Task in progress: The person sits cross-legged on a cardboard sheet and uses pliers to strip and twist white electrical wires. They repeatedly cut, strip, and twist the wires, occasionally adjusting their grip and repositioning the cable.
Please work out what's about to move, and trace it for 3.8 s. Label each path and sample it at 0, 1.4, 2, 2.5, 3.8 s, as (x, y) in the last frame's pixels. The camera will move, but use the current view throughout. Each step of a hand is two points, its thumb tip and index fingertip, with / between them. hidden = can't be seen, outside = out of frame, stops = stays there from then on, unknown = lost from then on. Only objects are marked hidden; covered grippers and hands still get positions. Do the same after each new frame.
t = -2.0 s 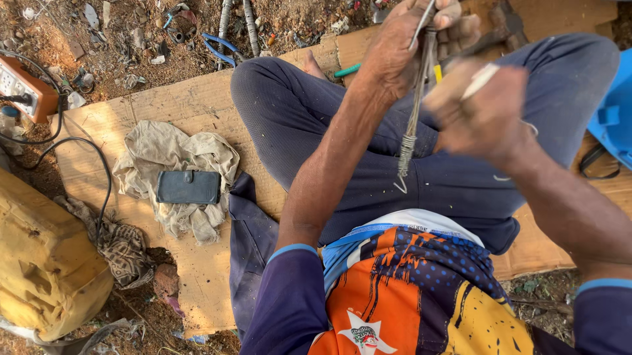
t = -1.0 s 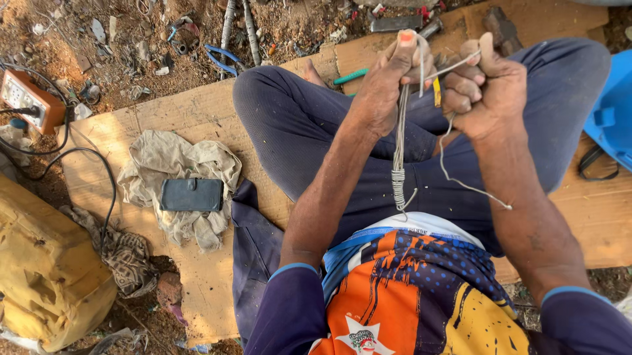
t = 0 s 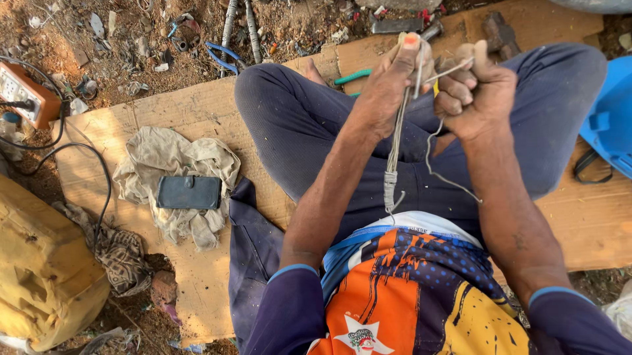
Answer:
bundle of white wires with coiled ends: (398, 128) (396, 139) (414, 139) (380, 117) (388, 86)
thin white wire strand: (433, 166) (521, 75) (525, 80) (507, 110) (481, 78)
left hand: (402, 46)/(412, 77) (428, 67)/(437, 92) (455, 84)/(467, 92) (382, 63)/(389, 56) (416, 44)/(417, 41)
right hand: (474, 48)/(465, 62) (533, 85)/(497, 36) (509, 50)/(500, 24) (569, 55)/(523, 63) (482, 47)/(463, 24)

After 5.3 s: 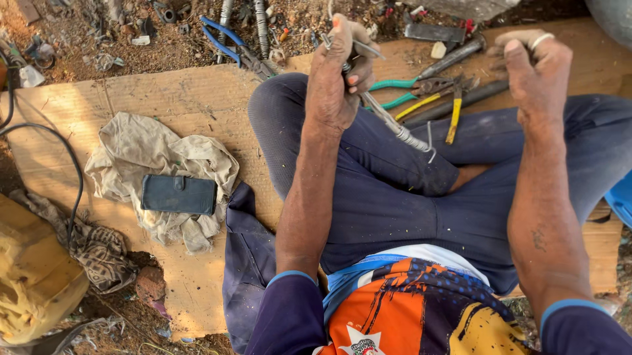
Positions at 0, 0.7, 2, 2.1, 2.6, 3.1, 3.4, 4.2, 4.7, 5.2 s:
bundle of white wires with coiled ends: (377, 106) (405, 117) (387, 121) (400, 123) (412, 128) (421, 132) (427, 132) (432, 139) (425, 133) (473, 77)
yellow-handled cutting pliers: (446, 101) (455, 108) (523, 134) (510, 130) (448, 105) (458, 106) (465, 109) (468, 121) (445, 109) (445, 109)
left hand: (332, 30)/(364, 48) (343, 39)/(383, 54) (369, 68)/(389, 78) (386, 66)/(404, 69) (411, 72)/(418, 67) (424, 77)/(426, 71) (429, 78)/(433, 69) (432, 100)/(439, 105) (417, 76)/(434, 91) (458, 98)/(461, 68)
right hand: (511, 40)/(498, 36) (449, 118)/(480, 77) (502, 159)/(490, 95) (474, 166)/(466, 100) (452, 124)/(462, 97) (459, 119)/(466, 95) (460, 121)/(466, 99) (439, 135)/(434, 131) (435, 105)/(424, 100) (528, 44)/(496, 59)

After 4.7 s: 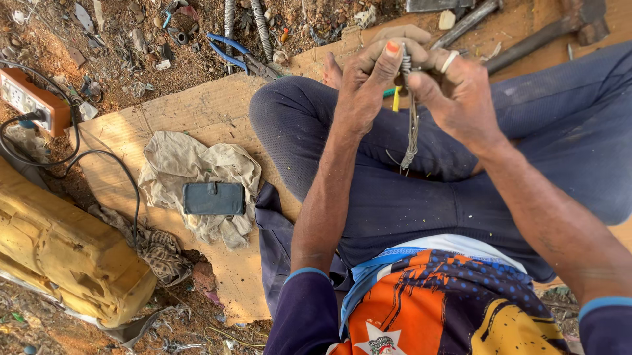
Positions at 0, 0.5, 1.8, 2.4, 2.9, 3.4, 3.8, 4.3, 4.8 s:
bundle of white wires with coiled ends: (412, 108) (448, 40) (479, 90) (448, 43) (448, 28) (490, 69) (460, 18) (429, 37) (454, 24)
left hand: (391, 51)/(417, 62) (442, 65)/(438, 32) (459, 99)/(445, 129) (448, 45)/(441, 46) (442, 42)/(451, 53) (471, 86)/(465, 108) (454, 40)/(440, 46) (415, 41)/(421, 29) (440, 37)/(430, 37)
right hand: (415, 78)/(408, 74) outside/(468, 16) (497, 44)/(490, 60) outside outside/(477, 2) (494, 25)/(485, 20) outside (416, 54)/(433, 19) (485, 28)/(493, 25)

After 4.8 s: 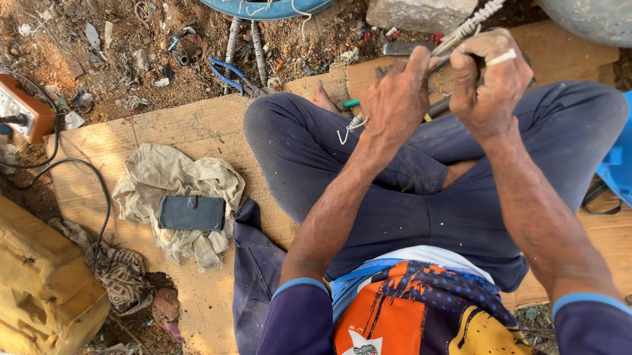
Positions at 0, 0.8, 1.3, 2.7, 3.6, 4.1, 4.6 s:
bundle of white wires with coiled ends: (439, 53) (485, 119) (429, 87) (491, 95) (440, 62) (464, 71) (472, 90)
left hand: (429, 67)/(421, 66) (466, 126)/(456, 148) (434, 91)/(427, 89) (482, 112)/(469, 126) (425, 80)/(429, 76) (454, 90)/(446, 96) (459, 107)/(448, 115)
right hand: (462, 52)/(468, 53) (469, 45)/(476, 63) (442, 66)/(450, 40) (479, 39)/(481, 59) (432, 79)/(446, 66) (570, 24)/(529, 38) (480, 22)/(458, 41)

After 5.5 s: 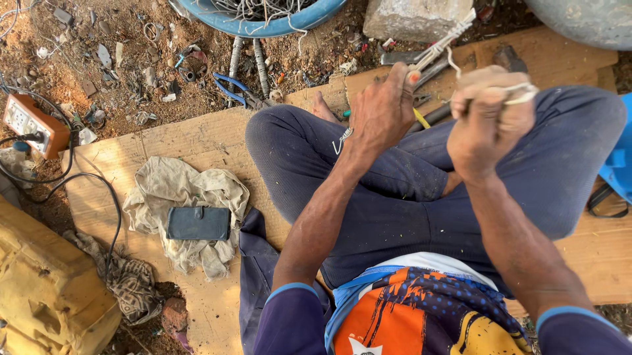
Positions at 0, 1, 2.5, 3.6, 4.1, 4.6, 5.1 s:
bundle of white wires with coiled ends: (423, 63) (448, 65) (423, 47) (392, 51) (400, 49) (393, 55) (406, 71)
left hand: (413, 80)/(406, 77) (442, 85)/(434, 87) (429, 41)/(428, 35) (382, 72)/(421, 76) (404, 72)/(403, 47) (391, 72)/(402, 61) (405, 87)/(405, 70)
right hand: (494, 90)/(471, 95) outside (460, 18)/(448, 33) unknown

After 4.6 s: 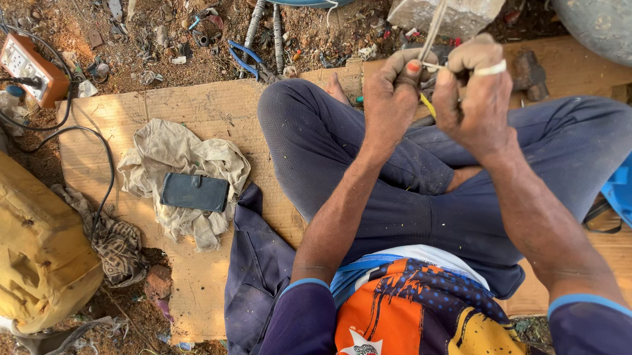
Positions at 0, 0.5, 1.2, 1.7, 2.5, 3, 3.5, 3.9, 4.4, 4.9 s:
bundle of white wires with coiled ends: (427, 47) (439, 64) (427, 59) (455, 31) (450, 61) (431, 70) (408, 65) (400, 74) (406, 78) (405, 85)
left hand: (421, 64)/(432, 56) (437, 79)/(437, 63) (418, 41)/(444, 32) (446, 29)/(462, 11) (463, 73)/(451, 42) (462, 92)/(471, 67) (455, 89)/(466, 57) (451, 94)/(452, 72) (445, 105)/(462, 90) (446, 105)/(452, 87)
right hand: (449, 62)/(462, 66) (563, 25)/(552, 10) (440, 116)/(421, 102) (446, 84)/(433, 82) (501, 63)/(496, 58) (541, 74)/(542, 59) (515, 55)/(509, 48) (501, 71)/(491, 82) (481, 61)/(463, 75) (478, 50)/(465, 87)

